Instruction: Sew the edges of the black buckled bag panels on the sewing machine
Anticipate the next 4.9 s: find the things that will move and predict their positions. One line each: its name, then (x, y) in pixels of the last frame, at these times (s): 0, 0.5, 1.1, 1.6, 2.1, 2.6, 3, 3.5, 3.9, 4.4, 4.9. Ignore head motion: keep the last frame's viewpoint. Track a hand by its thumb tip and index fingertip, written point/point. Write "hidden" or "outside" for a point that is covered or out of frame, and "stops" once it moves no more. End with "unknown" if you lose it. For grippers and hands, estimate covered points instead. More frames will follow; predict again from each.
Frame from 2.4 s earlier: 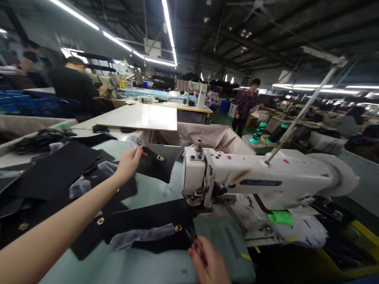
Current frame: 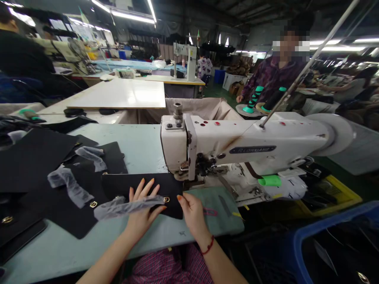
black buckled bag panel with wrapped handle: (142, 195) (141, 206) (143, 195) (143, 198) (142, 199) (143, 198) (138, 197) (136, 198) (138, 196) (143, 192) (144, 190)
left hand: (162, 202)/(160, 186) (160, 210)/(165, 200) (163, 196)/(164, 190) (162, 193)/(163, 184) (162, 191)/(165, 185) (162, 192)/(164, 184) (160, 191)/(164, 182) (157, 192)/(165, 186) (163, 188)/(165, 185) (164, 178)/(165, 178) unknown
right hand: (181, 195)/(177, 203) (182, 196)/(187, 208) (181, 190)/(187, 203) (182, 204)/(179, 212) (183, 203)/(176, 212) (181, 204)/(177, 214) (181, 205)/(179, 217) (182, 205)/(180, 219) (182, 201)/(180, 215) (181, 188)/(180, 203) (180, 181)/(177, 196)

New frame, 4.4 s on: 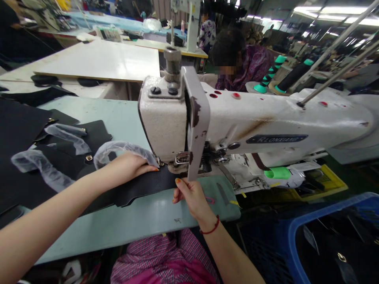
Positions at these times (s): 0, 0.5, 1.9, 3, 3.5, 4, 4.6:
black buckled bag panel with wrapped handle: (130, 183) (132, 180) (138, 177) (139, 200) (137, 212) (140, 210) (160, 226)
right hand: (177, 179)/(175, 194) (176, 171)/(172, 186) (177, 184)/(174, 194) (179, 193)/(177, 205) (181, 183)/(172, 187) (169, 175)/(168, 190) (173, 176)/(180, 191)

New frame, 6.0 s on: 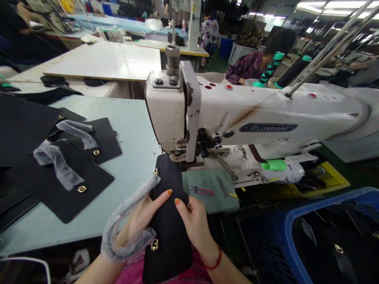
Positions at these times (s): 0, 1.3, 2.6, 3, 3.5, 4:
black buckled bag panel with wrapped handle: (169, 219) (169, 206) (177, 199) (179, 204) stops
right hand: (177, 199)/(175, 208) (176, 178)/(174, 186) (182, 184)/(176, 184) (184, 188)/(178, 183) (186, 187)/(183, 174) (180, 177)/(178, 181)

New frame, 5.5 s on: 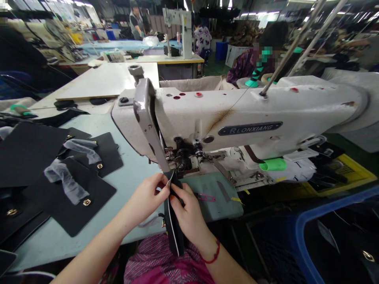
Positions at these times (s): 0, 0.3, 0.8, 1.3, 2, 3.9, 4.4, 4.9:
black buckled bag panel with wrapped handle: (174, 215) (176, 214) (178, 215) (176, 211) (176, 212) (166, 206) (158, 208) (153, 204)
right hand: (174, 197)/(165, 186) (176, 186)/(169, 188) (177, 182)/(181, 191) (178, 181)/(180, 190) (179, 184)/(174, 181) (170, 182)/(171, 190) (168, 182)/(168, 184) (167, 182)/(166, 180)

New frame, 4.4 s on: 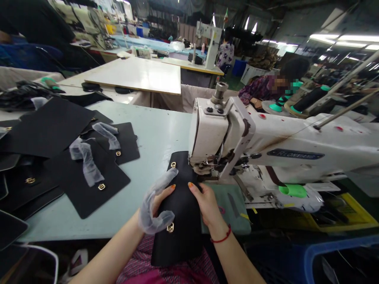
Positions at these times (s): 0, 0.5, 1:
black buckled bag panel with wrapped handle: (178, 209) (172, 204) (168, 182)
left hand: (173, 211)/(176, 187) (158, 184)/(162, 184) (154, 180)/(156, 167)

